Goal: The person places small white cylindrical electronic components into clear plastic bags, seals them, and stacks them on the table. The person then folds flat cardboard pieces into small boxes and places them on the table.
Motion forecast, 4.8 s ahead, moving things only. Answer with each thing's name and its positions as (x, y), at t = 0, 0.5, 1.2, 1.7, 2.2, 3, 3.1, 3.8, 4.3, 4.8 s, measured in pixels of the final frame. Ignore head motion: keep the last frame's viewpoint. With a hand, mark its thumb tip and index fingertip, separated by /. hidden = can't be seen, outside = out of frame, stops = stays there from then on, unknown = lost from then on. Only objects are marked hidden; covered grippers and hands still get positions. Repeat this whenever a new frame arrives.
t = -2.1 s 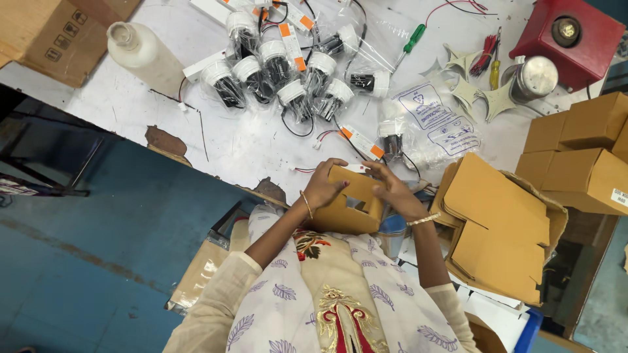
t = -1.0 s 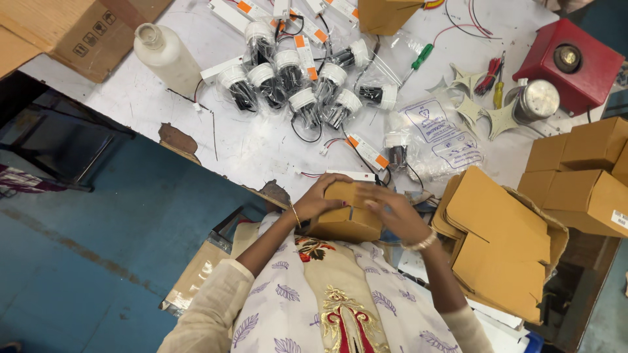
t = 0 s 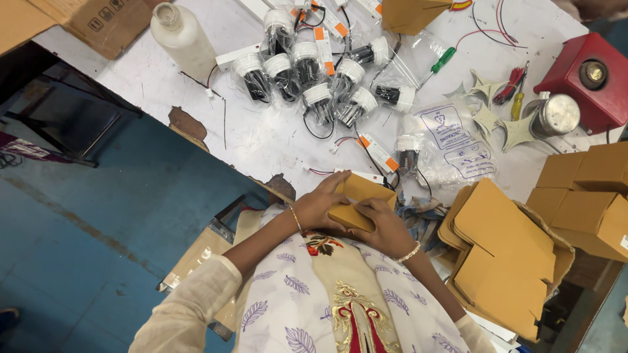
small brown cardboard box: (361, 203) (353, 201) outside outside stops
brown foldable cardboard box blank: (502, 253) (502, 253) (502, 253) (502, 253) (511, 261) (523, 152) (486, 126) (362, 168) (387, 119) (380, 182)
left hand: (343, 232)/(348, 204) (342, 229)/(358, 173) outside (255, 11)/(260, 13) (301, 93)/(303, 87) (395, 149)/(410, 145) (373, 130)/(378, 124) (357, 145)/(302, 96) (318, 130)/(319, 132) (344, 165)/(349, 159)
right hand: (353, 234)/(355, 206) (342, 228)/(368, 179) (430, 194)/(457, 185) (455, 239)/(491, 240) (461, 228)/(493, 226) (604, 277)/(600, 260) (542, 241)/(534, 225) (414, 176)/(400, 169) (417, 170)/(446, 146) (424, 149)/(489, 120)

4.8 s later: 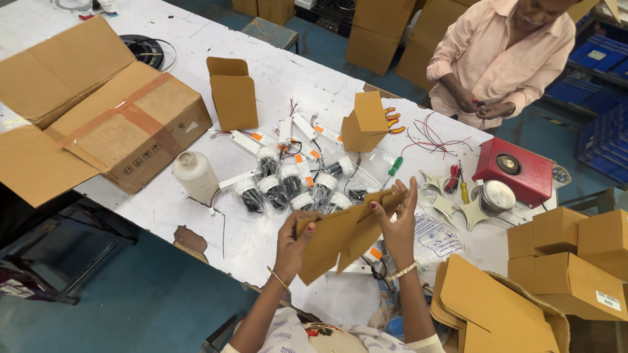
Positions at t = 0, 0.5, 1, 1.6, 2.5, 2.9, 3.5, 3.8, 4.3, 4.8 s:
brown foldable cardboard box blank: (343, 233) (343, 230) (338, 239) (339, 239) (338, 239) (335, 264) (337, 240) (331, 227) stops
left hand: (313, 223)/(317, 220) (330, 232)/(325, 206) (339, 278)/(337, 226) (346, 257)/(346, 226) (313, 234)/(309, 202) (312, 255)/(310, 219) (314, 231)/(312, 205) (319, 227)/(301, 196) (311, 228)/(302, 199) (321, 231)/(317, 228)
right hand: (374, 206)/(413, 179) (370, 218)/(370, 190) (376, 211)/(364, 198) (352, 210)/(353, 203) (364, 222)/(361, 212) (343, 247)/(347, 231) (339, 227)/(348, 211) (336, 219)/(343, 202) (331, 222)/(337, 206) (334, 216)/(339, 200)

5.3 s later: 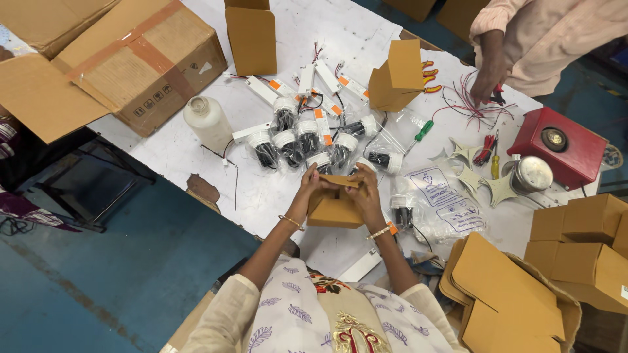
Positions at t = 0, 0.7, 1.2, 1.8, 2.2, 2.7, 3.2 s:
brown foldable cardboard box blank: (336, 202) (329, 206) (340, 212) (280, 79) (251, 50) (270, 40) (270, 40)
left hand: (315, 175)/(315, 167) (325, 203)/(324, 176) (332, 245)/(330, 179) (227, 86)/(246, 84) (216, 59)/(237, 50) (242, 61)/(247, 75) (288, 142)/(288, 139)
right hand: (348, 188)/(351, 180) (335, 203)/(338, 180) (338, 208)/(337, 181) (450, 213)/(447, 211) (450, 237)/(449, 232) (458, 245)/(454, 239) (452, 267)/(491, 264)

